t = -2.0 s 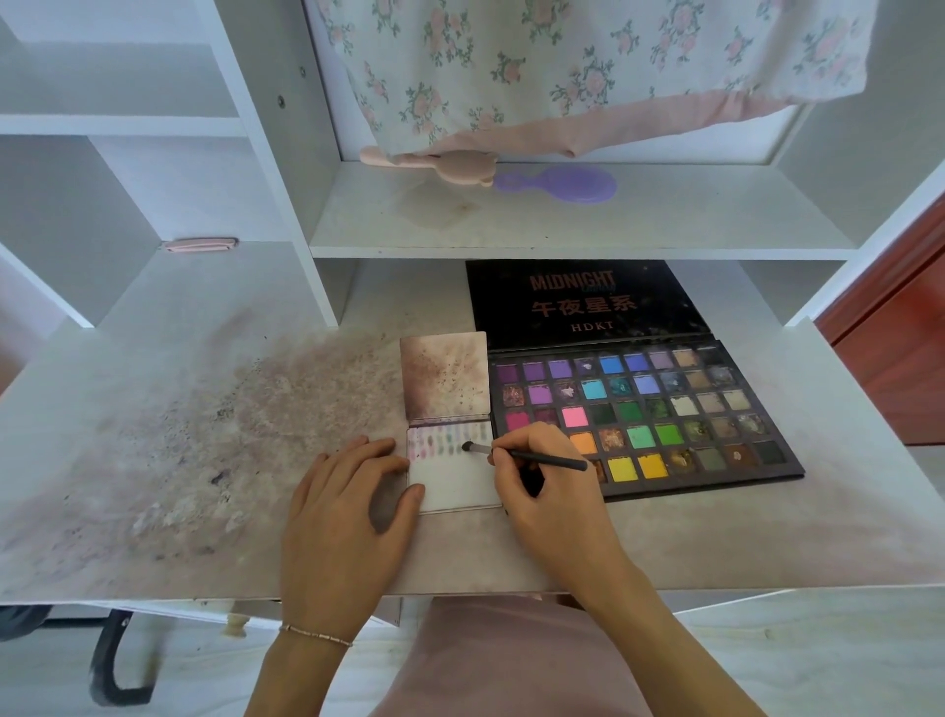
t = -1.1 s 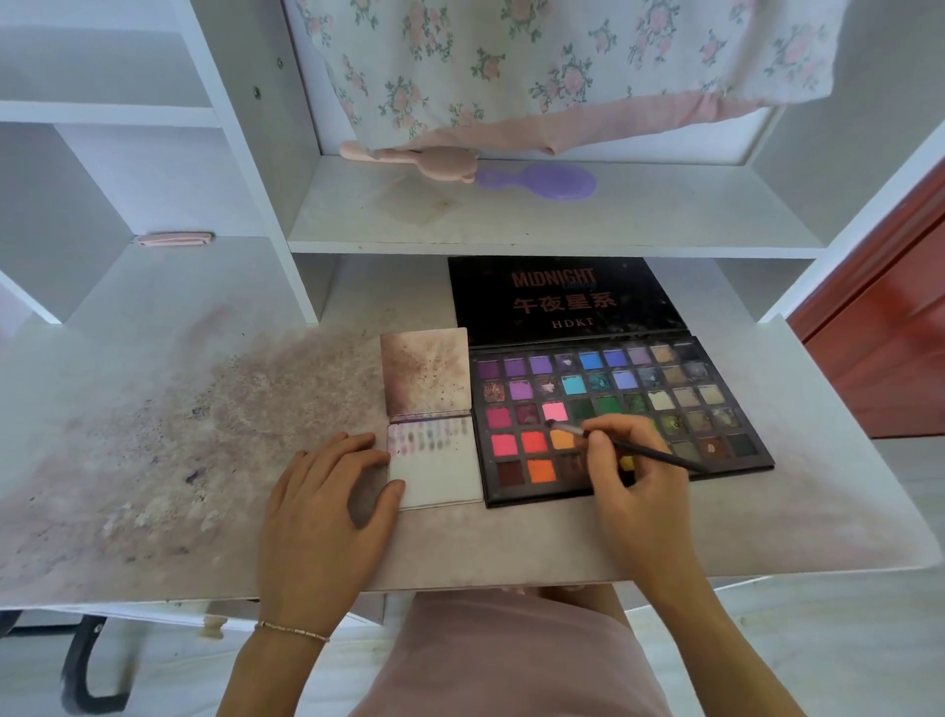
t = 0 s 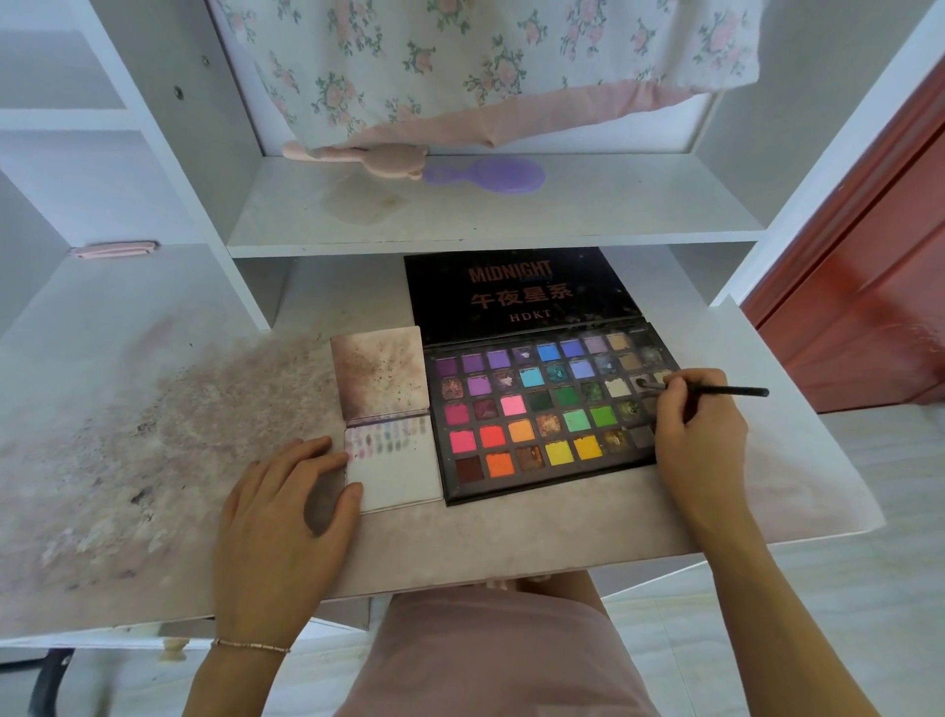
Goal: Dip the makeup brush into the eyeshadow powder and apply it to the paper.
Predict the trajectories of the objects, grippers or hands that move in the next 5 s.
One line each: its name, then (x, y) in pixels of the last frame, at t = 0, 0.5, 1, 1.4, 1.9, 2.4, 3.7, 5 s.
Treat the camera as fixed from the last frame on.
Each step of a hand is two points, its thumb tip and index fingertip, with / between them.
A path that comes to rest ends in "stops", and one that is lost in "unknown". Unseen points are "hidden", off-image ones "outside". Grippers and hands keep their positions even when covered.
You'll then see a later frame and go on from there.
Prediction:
black makeup brush: (703, 389) (707, 393) (553, 422) (477, 431) (472, 431) (471, 433) (732, 396) (707, 403)
right hand: (668, 378)/(661, 381) (671, 381)/(664, 380) (512, 416)/(506, 416) (442, 431)/(436, 430) (441, 432)/(433, 432) (442, 435)/(433, 433) (707, 383)/(705, 374) (671, 392)/(663, 378)

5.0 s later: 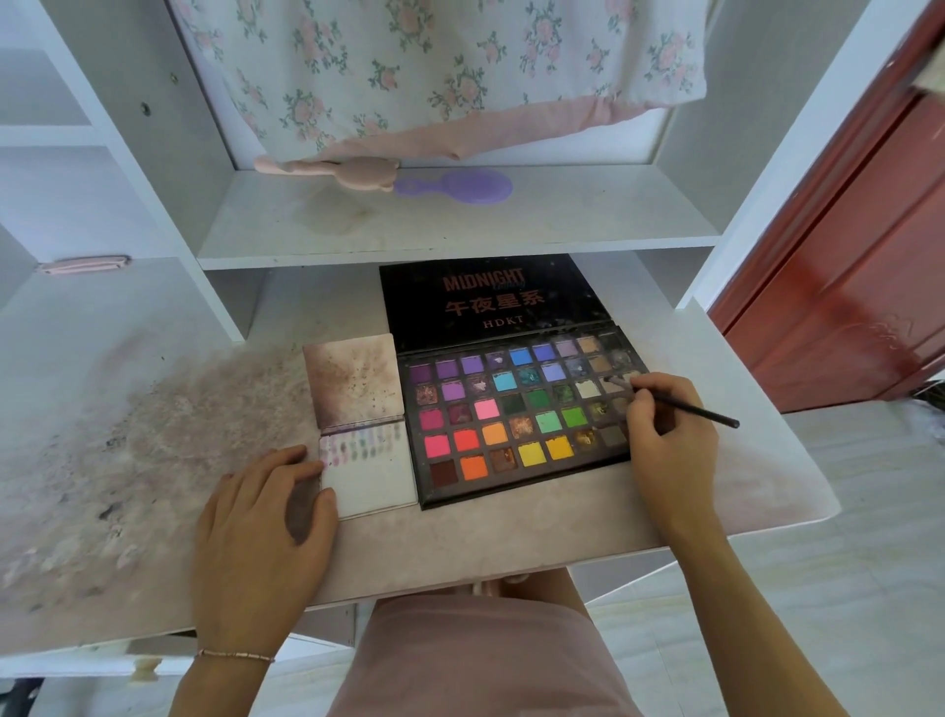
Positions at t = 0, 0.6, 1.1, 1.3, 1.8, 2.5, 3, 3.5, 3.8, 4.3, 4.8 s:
black makeup brush: (670, 401) (458, 443) (449, 436) (449, 439) (447, 436) (514, 427) (563, 425) (509, 424) (510, 424) (506, 427) (456, 443)
left hand: (331, 496)/(319, 476) (323, 492)/(320, 478) (323, 493)/(321, 477) (322, 494)/(320, 478) (325, 492)/(320, 477) (335, 497)/(323, 476) (358, 515)/(337, 476) (356, 512)/(339, 476) (357, 512)/(339, 476) (358, 513)/(339, 476) (339, 499)/(337, 483)
right hand: (637, 391)/(628, 378) (425, 437)/(407, 431) (414, 437)/(407, 444) (417, 439)/(409, 448) (417, 438)/(408, 443) (480, 421)/(464, 409) (522, 418)/(512, 419) (468, 429)/(456, 434) (473, 430)/(461, 444) (469, 430)/(459, 444) (418, 452)/(411, 446)

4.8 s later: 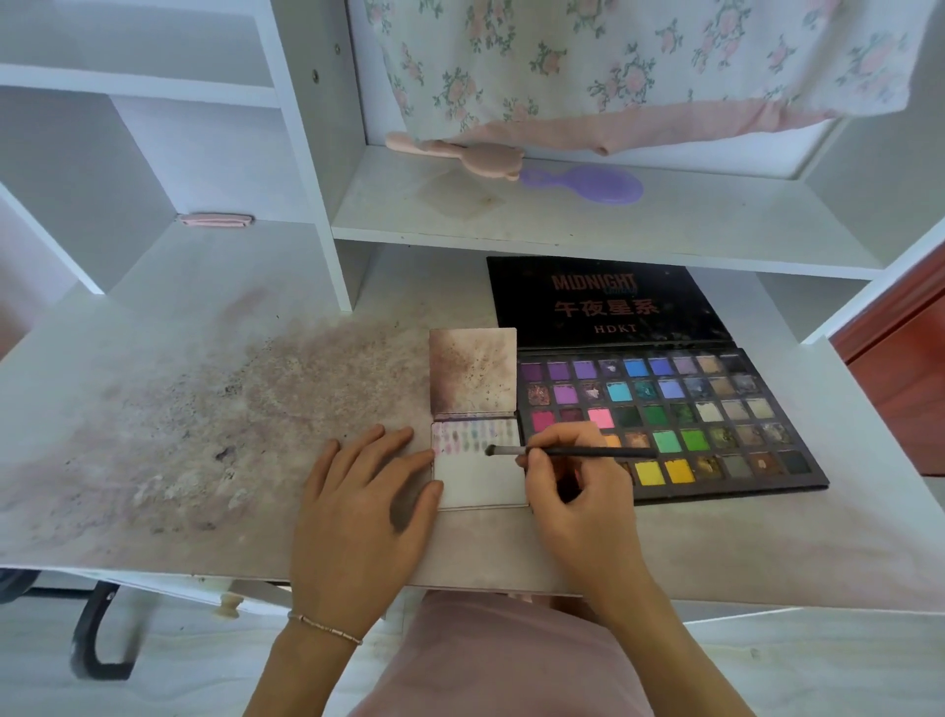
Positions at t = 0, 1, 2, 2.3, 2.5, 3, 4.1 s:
black makeup brush: (570, 451) (503, 450) (562, 447) (672, 451) (695, 430) (657, 424) (519, 451)
right hand: (525, 453)/(524, 446) (473, 454)/(461, 452) (527, 433)/(511, 427) (624, 438)/(620, 426) (638, 428)/(633, 429) (609, 427)/(608, 439) (475, 449)/(472, 456)

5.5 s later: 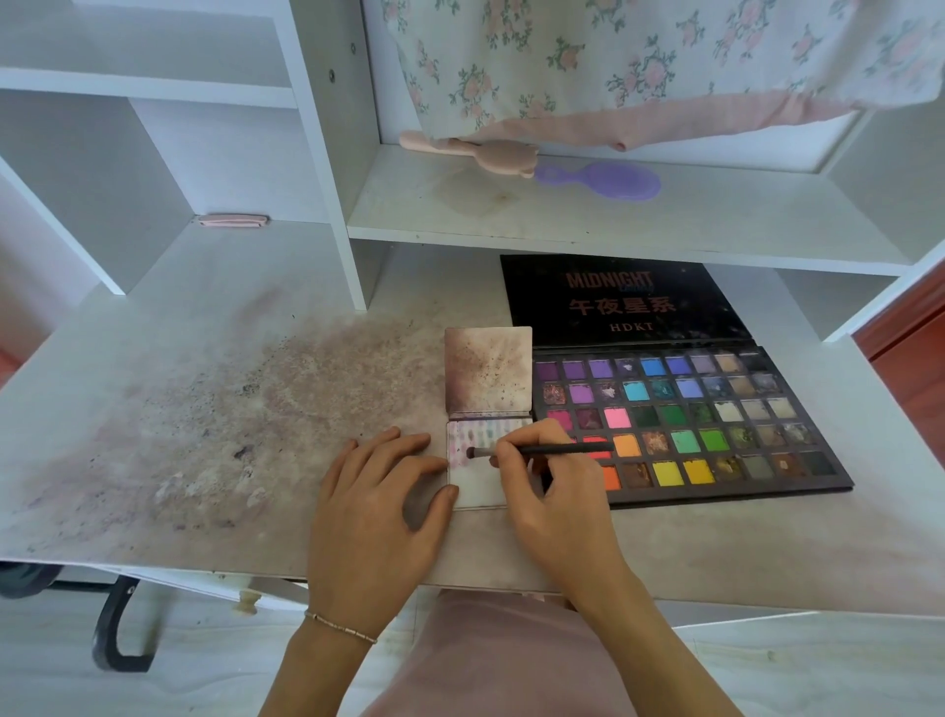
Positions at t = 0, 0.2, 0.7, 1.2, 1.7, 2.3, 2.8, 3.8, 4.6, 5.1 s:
black makeup brush: (537, 449) (585, 445) (733, 453) (718, 453) (716, 455) (563, 449) (544, 450) (542, 449) (698, 451) (744, 429)
right hand: (496, 445)/(492, 455) (535, 434)/(531, 430) (672, 436)/(668, 435) (662, 446)/(656, 447) (661, 443)/(653, 449) (523, 449)/(515, 445) (506, 454)/(502, 454) (504, 453)/(503, 456) (653, 436)/(634, 448) (696, 417)/(687, 441)

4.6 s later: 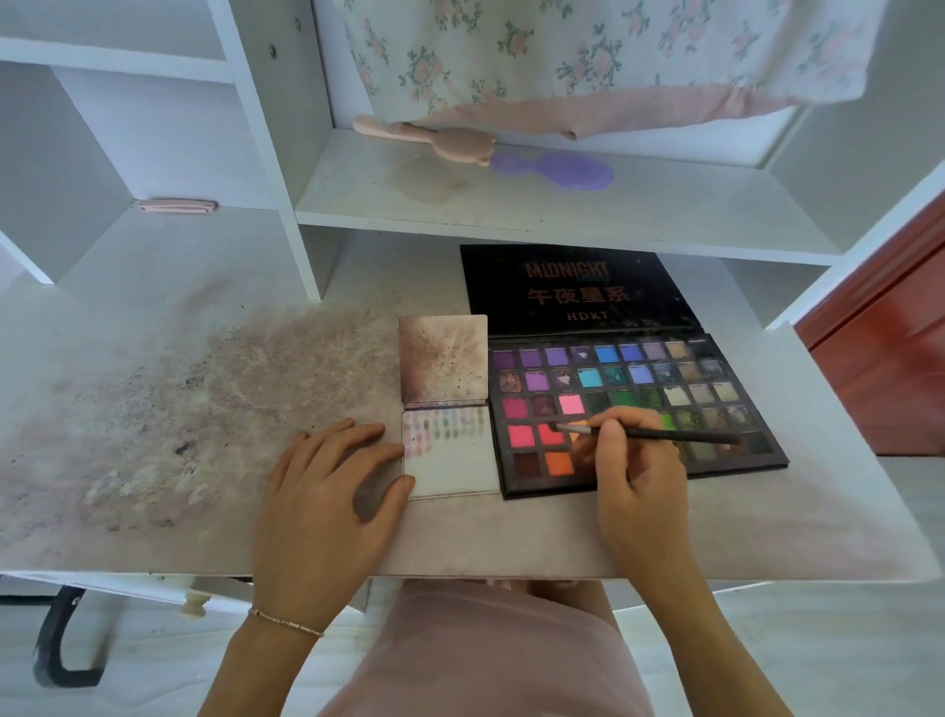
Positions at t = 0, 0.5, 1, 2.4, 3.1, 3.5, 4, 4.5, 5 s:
black makeup brush: (644, 433) (688, 411) (690, 413) (499, 425) (501, 425) (581, 421) (731, 414) (712, 412) (684, 422)
right hand: (602, 420)/(583, 432) (645, 402)/(635, 424) (649, 407)/(638, 426) (463, 424)/(458, 431) (464, 423)/(457, 429) (540, 409)/(525, 417) (692, 404)/(681, 408) (675, 406)/(664, 414) (639, 404)/(629, 417)

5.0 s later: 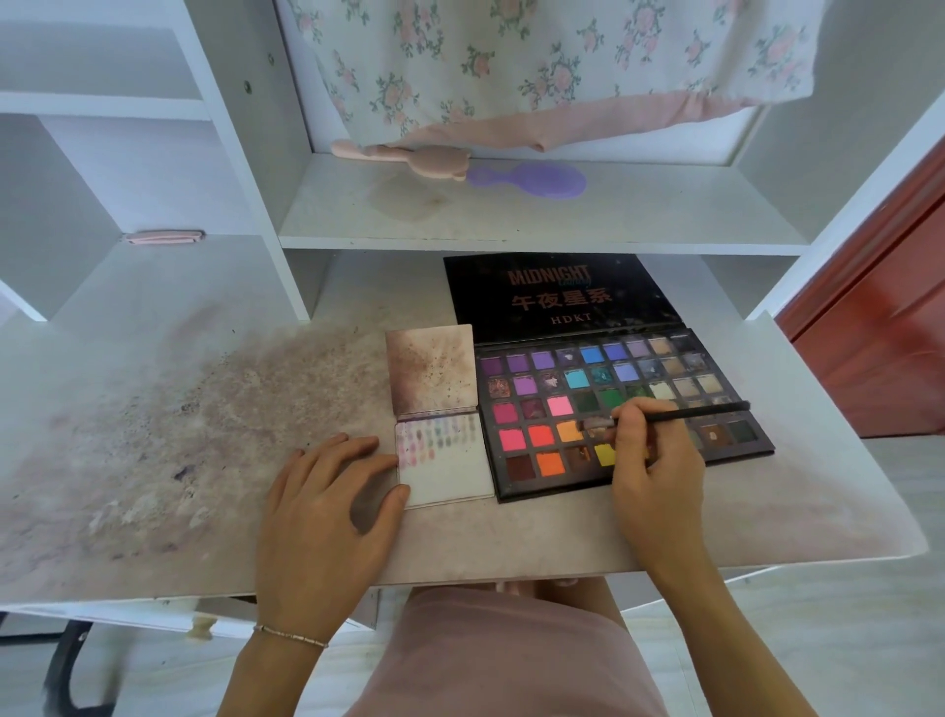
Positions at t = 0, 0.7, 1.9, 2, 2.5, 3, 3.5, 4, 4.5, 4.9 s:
black makeup brush: (664, 415) (504, 430) (500, 430) (501, 430) (537, 421) (720, 417) (729, 407) (724, 406) (723, 411) (605, 422)
right hand: (621, 401)/(611, 414) (466, 429)/(459, 434) (465, 432)/(456, 432) (465, 431)/(456, 433) (502, 417)/(489, 423) (684, 405)/(661, 406) (693, 400)/(676, 409) (686, 403)/(673, 411) (682, 404)/(671, 410) (569, 419)/(552, 427)

